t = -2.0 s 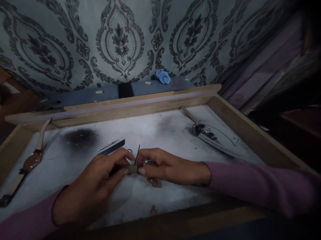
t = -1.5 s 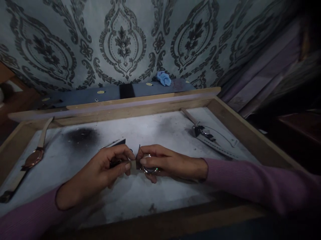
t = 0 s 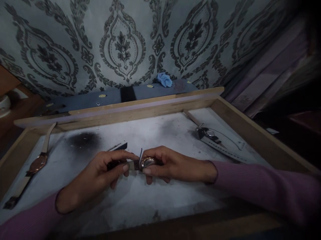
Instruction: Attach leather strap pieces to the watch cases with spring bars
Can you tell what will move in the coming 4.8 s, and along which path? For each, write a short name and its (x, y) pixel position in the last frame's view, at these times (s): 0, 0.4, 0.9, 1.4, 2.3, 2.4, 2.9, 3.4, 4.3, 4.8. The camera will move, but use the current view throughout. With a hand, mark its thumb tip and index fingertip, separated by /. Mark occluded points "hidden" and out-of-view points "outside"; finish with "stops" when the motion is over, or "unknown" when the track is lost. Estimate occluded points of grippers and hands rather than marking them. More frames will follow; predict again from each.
right hand: (141, 172)/(142, 173) (143, 173)/(144, 176) (144, 175)/(146, 176) (144, 175)/(147, 177) stops

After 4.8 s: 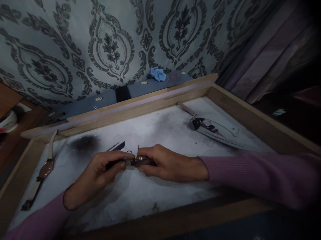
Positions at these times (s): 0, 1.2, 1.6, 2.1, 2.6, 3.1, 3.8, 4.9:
left hand: (126, 163)/(136, 158) (129, 163)/(138, 162) (130, 163)/(136, 162) (131, 164)/(134, 166) (130, 164)/(136, 162) (130, 163)/(135, 163) (130, 162)/(138, 165) (111, 182)/(135, 167)
right hand: (141, 169)/(144, 170) (139, 168)/(139, 171) (138, 169)/(140, 172) (140, 169)/(139, 171) (138, 166)/(139, 168) (138, 166)/(140, 166) (139, 166)/(138, 166) (139, 163)/(138, 169)

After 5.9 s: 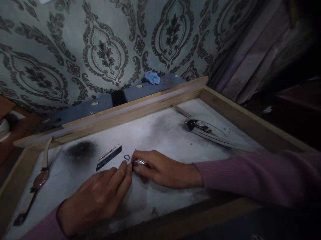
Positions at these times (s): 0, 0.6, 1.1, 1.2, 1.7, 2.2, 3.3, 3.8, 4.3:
round silver watch case: (140, 163) (142, 166) (142, 164) (143, 164) (142, 164) (144, 172) (143, 167) stops
leather strap piece with buckle: hidden hidden hidden hidden (121, 172) (121, 184) (125, 176) stops
thin metal tool: (107, 154) (107, 154) (107, 154) (107, 154) (107, 154) (107, 154) (125, 170) (126, 170) (129, 170)
left hand: (118, 185)/(132, 172) (123, 187)/(132, 177) (121, 184)/(135, 175) (120, 183)/(135, 173) (100, 147)/(103, 149) (104, 153)/(106, 157) (116, 170)/(128, 171) (117, 172)/(128, 174) (117, 173)/(131, 170)
right hand: (135, 169)/(136, 174) (137, 174)/(135, 176) (136, 177)/(134, 177) (136, 175)/(133, 175) (135, 174)/(136, 175) (138, 185)/(137, 185) (138, 180)/(137, 181) stops

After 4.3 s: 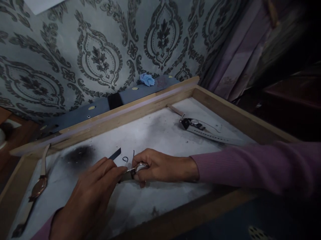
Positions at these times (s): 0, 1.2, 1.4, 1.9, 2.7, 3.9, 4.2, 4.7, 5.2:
left hand: (116, 175)/(129, 171) (116, 176)/(129, 173) (115, 177)/(130, 171) (116, 182)/(131, 181) (113, 180)/(130, 176) (123, 178)/(136, 179) (124, 179)/(135, 181) (124, 180)/(133, 186) (125, 179)/(136, 182)

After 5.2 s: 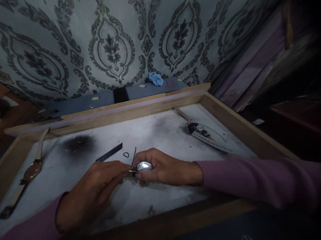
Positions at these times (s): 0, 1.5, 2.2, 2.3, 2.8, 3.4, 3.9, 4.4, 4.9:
left hand: (127, 174)/(138, 179) (121, 174)/(128, 176) (124, 173)/(130, 172) (124, 172)/(130, 172) (123, 171)/(129, 177) (124, 169)/(130, 172) (123, 169)/(129, 175) (122, 171)/(129, 175) (118, 174)/(129, 180)

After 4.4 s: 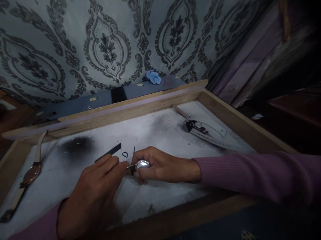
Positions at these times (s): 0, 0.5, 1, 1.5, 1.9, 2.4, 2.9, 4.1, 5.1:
leather strap piece with buckle: (128, 171) (129, 174) (129, 176) hidden hidden hidden hidden hidden (119, 176)
thin metal tool: (129, 167) (131, 169) (131, 171) (132, 169) (133, 172) hidden hidden hidden (119, 159)
left hand: (121, 171)/(128, 175) (117, 174)/(128, 179) (111, 179)/(128, 181) (121, 181)/(131, 169) (122, 184)/(133, 170) (120, 183)/(131, 174) (121, 185)/(131, 170) (122, 192)/(134, 184) (114, 157)/(116, 163)
right hand: (136, 177)/(135, 175) (137, 180)/(135, 179) (137, 179)/(135, 181) (135, 179)/(135, 179) (136, 180)/(132, 181) (137, 180)/(133, 183) (134, 179)/(136, 183) (135, 179)/(136, 184) (132, 176)/(136, 180)

